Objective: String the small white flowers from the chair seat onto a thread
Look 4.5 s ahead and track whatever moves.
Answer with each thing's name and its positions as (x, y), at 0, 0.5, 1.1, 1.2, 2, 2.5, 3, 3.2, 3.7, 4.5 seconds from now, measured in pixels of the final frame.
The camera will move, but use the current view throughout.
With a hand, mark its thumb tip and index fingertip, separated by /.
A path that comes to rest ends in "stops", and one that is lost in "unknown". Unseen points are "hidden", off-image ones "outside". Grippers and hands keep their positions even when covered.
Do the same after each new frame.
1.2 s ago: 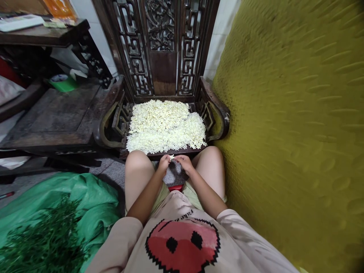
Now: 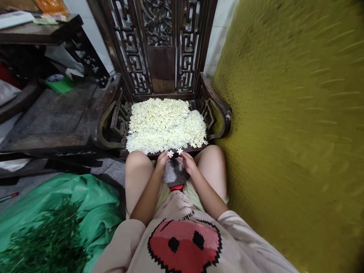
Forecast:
small white flower: (180, 152) (179, 155) (174, 157) stops
right hand: (181, 153)/(181, 153) (180, 156)/(180, 158) (176, 158)/(176, 159) (175, 158)/(176, 159) (175, 156)/(175, 155) stops

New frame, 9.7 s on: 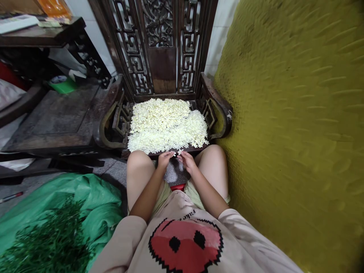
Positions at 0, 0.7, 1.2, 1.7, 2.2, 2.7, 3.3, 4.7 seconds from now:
small white flower: (175, 154) (168, 145) (163, 131) hidden hidden hidden hidden hidden
left hand: (175, 152)/(174, 153) (168, 142)/(167, 145) (167, 133)/(164, 130) (177, 155)/(176, 154) (175, 154)/(176, 156) (177, 154)/(176, 155) (177, 153)/(174, 155) (175, 150)/(172, 154)

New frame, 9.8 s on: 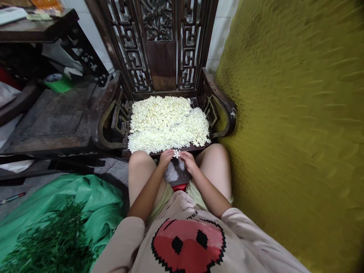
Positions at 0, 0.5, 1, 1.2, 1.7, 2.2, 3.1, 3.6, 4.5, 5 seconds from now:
small white flower: (177, 154) (177, 155) (178, 155) (179, 154) (180, 154) (180, 155) (179, 138) hidden hidden hidden
small white flower: hidden hidden hidden hidden hidden hidden hidden hidden (155, 131) (180, 148)
left hand: (176, 152)/(174, 151) (176, 155)/(176, 152) (177, 154)/(176, 151) (176, 153)/(173, 152) (179, 155)/(178, 154) (179, 156)/(178, 155) (177, 153)/(179, 153) (183, 161)/(183, 163) (172, 150)/(175, 151) (180, 149)/(179, 149)
right hand: (178, 154)/(179, 154) (179, 154)/(180, 153) (180, 154)/(182, 152) (181, 154)/(183, 151) (180, 154)/(182, 152) (178, 155)/(181, 154) (180, 137)/(181, 136) (151, 132)/(151, 129) (153, 129)/(154, 130) (181, 147)/(182, 150)

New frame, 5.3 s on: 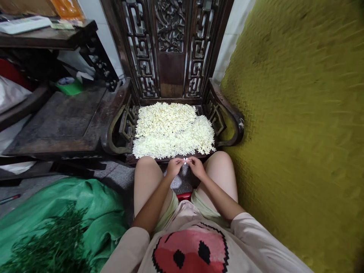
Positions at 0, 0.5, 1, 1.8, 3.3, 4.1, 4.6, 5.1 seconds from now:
small white flower: (185, 161) (184, 160) (186, 160) (192, 155) (187, 157) (185, 159) (186, 158) (181, 141)
left hand: (185, 160)/(185, 161) (186, 159)/(184, 162) (187, 158)/(185, 162) (181, 155)/(179, 159) (182, 154)/(179, 155) (182, 157)/(180, 157) (181, 156)/(181, 157) (184, 161)/(185, 162)
right hand: (187, 160)/(186, 162) (187, 159)/(185, 159) (187, 159)/(185, 163) (193, 155)/(192, 156) (189, 157)/(189, 157) (187, 161)/(186, 160) (188, 157)/(187, 157) (181, 142)/(180, 141)

